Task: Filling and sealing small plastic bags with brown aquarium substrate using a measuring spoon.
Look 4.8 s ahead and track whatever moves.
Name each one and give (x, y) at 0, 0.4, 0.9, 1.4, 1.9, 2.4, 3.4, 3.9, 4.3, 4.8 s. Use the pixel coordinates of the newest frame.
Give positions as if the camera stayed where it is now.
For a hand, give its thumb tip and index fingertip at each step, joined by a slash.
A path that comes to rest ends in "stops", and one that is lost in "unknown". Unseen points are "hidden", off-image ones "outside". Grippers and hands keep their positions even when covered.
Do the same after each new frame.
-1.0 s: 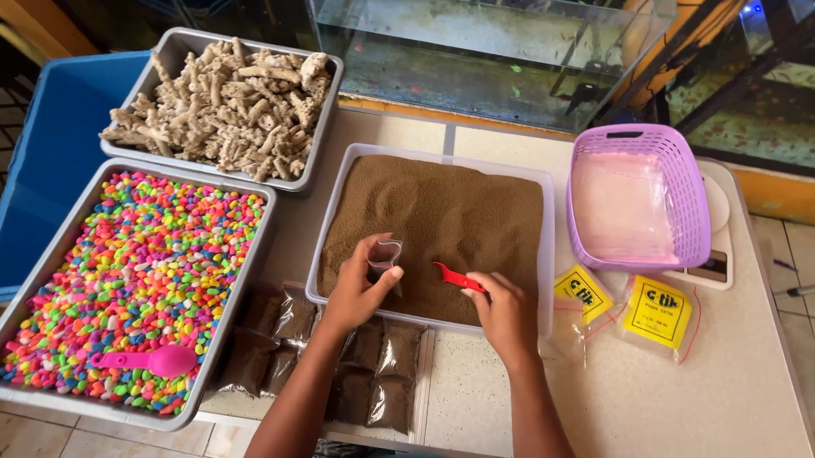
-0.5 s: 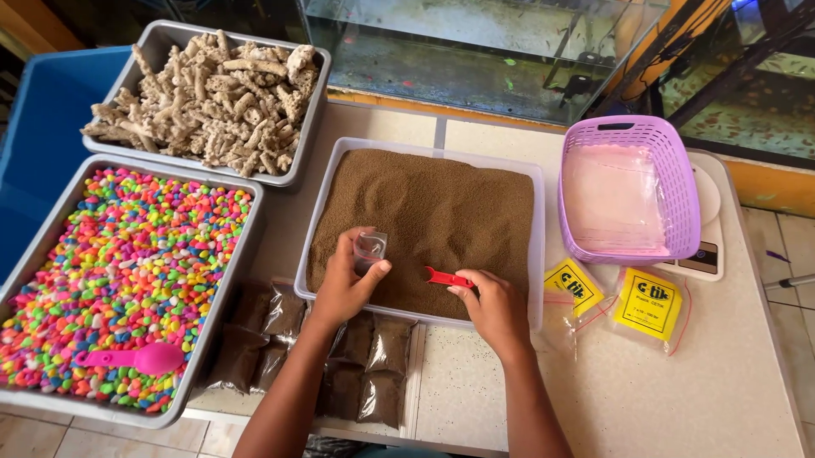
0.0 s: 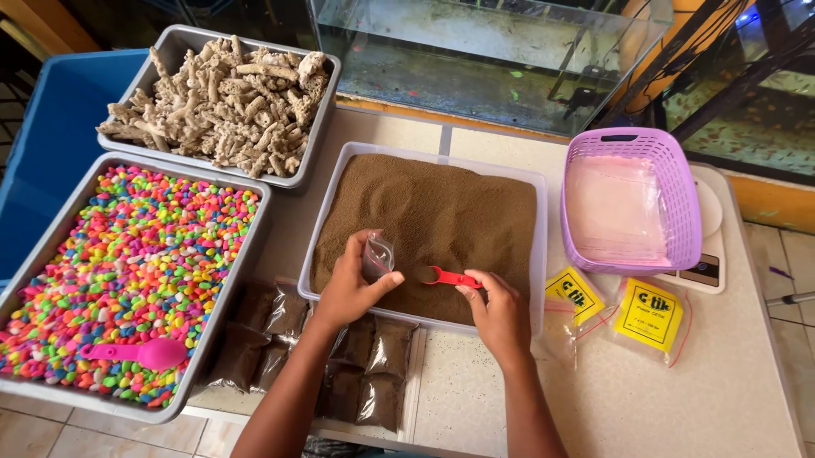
red measuring spoon: (448, 277) (452, 275) (458, 267) (447, 267) (414, 274) (393, 277) (482, 285) (454, 283) (449, 282) (451, 274)
small clear plastic bag: (378, 257) (380, 262) (383, 262) (387, 265) (383, 271) (385, 271) (337, 258) (354, 257) (364, 255) (372, 259)
left hand: (397, 280)/(376, 237) (402, 285)/(382, 235) (402, 283)/(388, 241) (407, 288)/(396, 242) (407, 294)/(397, 242) (406, 293)/(398, 243) (321, 262)/(353, 227) (371, 274)/(356, 219) (376, 268)/(367, 223) (389, 273)/(376, 227)
right hand: (462, 286)/(466, 271) (463, 285)/(470, 269) (473, 283)/(480, 269) (467, 285)/(476, 266) (432, 293)/(437, 272) (426, 293)/(408, 285) (492, 297)/(500, 282) (468, 298)/(467, 280) (460, 291)/(460, 275) (466, 286)/(471, 272)

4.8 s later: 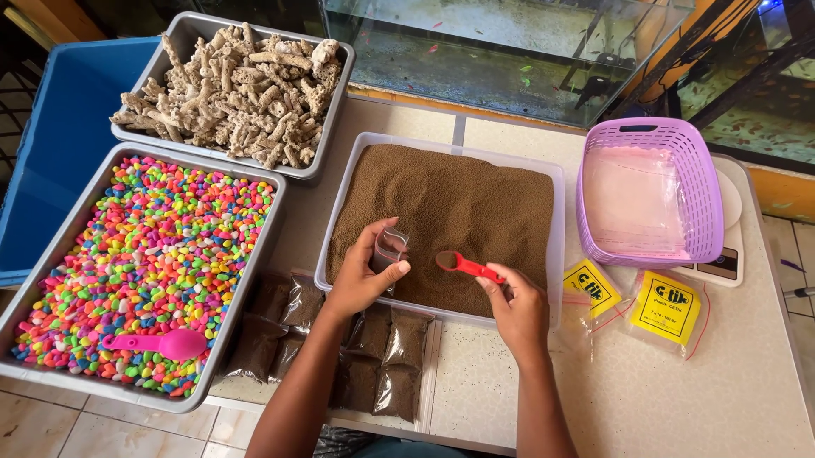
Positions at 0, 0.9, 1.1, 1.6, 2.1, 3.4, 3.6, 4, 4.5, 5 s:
red measuring spoon: (469, 267) (457, 257) (435, 260) (420, 268) (441, 256) (480, 272) (479, 271) (486, 262) (445, 255) (422, 265)
left hand: (407, 265)/(394, 219) (418, 280)/(409, 229) (419, 282)/(408, 226) (420, 287)/(410, 227) (420, 283)/(410, 232) (417, 284)/(388, 227) (414, 270)/(389, 229) (410, 264)/(389, 228) (421, 281)/(403, 235) (418, 279)/(404, 232)
right hand: (483, 279)/(489, 265) (474, 274)/(483, 253) (450, 278)/(457, 254) (436, 285)/(433, 268) (468, 279)/(466, 265) (491, 281)/(493, 270) (492, 281)/(496, 267) (503, 274)/(508, 260) (463, 271)/(471, 247) (433, 280)/(438, 260)

